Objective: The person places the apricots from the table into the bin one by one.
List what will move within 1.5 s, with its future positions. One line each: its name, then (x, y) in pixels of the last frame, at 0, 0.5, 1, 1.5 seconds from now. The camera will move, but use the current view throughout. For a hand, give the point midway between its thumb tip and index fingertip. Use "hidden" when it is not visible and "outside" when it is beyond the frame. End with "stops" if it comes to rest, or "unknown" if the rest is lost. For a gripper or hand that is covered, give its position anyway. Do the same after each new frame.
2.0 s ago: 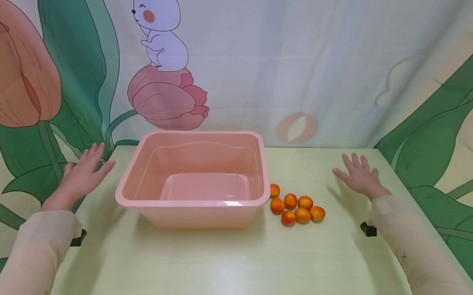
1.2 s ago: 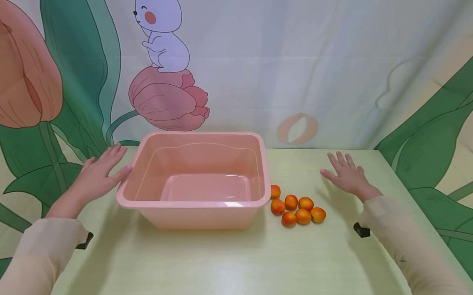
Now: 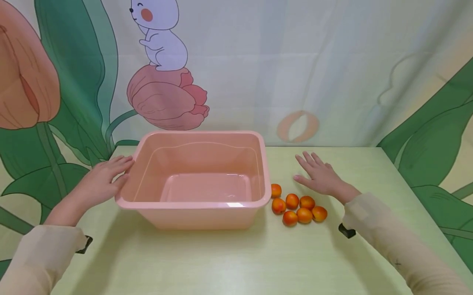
right hand: (290, 165) (282, 170) (275, 177) (270, 180)

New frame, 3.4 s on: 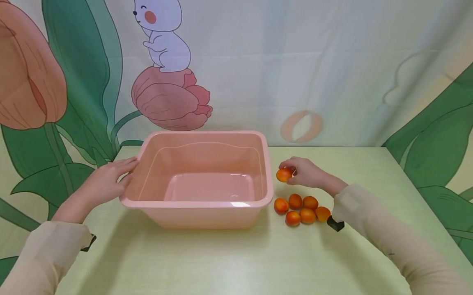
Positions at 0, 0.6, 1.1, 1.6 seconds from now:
orange-red apricot: (284, 175) (287, 160) (287, 144) (277, 131)
right hand: (279, 173) (281, 160) (282, 146) (273, 134)

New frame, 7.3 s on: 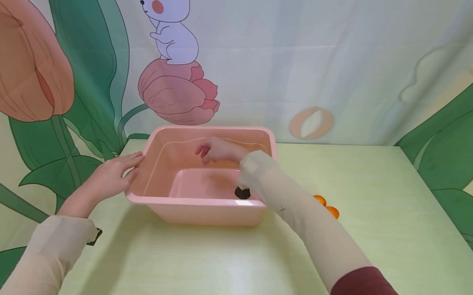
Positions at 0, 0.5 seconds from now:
right hand: (202, 158) (204, 144)

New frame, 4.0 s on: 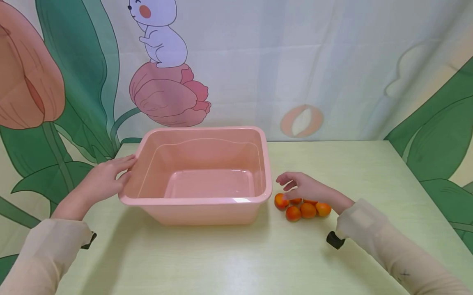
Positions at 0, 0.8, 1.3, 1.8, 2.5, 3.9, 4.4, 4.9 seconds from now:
orange-red apricot: (281, 201) (280, 201) (276, 202) (276, 201) (284, 189) (278, 147) (258, 136) (241, 129)
right hand: (276, 186) (272, 195) (269, 198) (268, 197) (277, 185) (272, 147) (254, 138) (238, 132)

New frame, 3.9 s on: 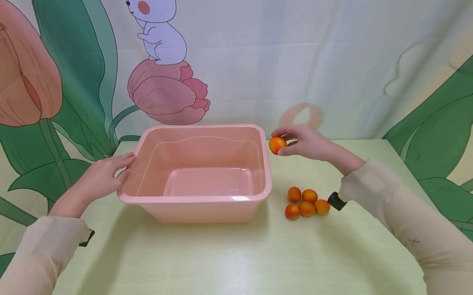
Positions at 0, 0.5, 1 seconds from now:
orange-red apricot: (278, 145) (258, 135) (240, 127)
right hand: (271, 145) (253, 137) (237, 130)

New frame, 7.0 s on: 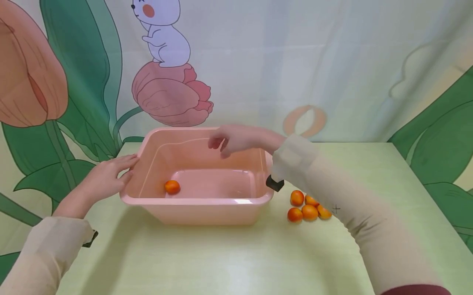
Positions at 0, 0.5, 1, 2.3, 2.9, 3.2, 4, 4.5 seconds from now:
right hand: (218, 152) (240, 149) (260, 150) (287, 177) (288, 183) (288, 184) (287, 190) (288, 191)

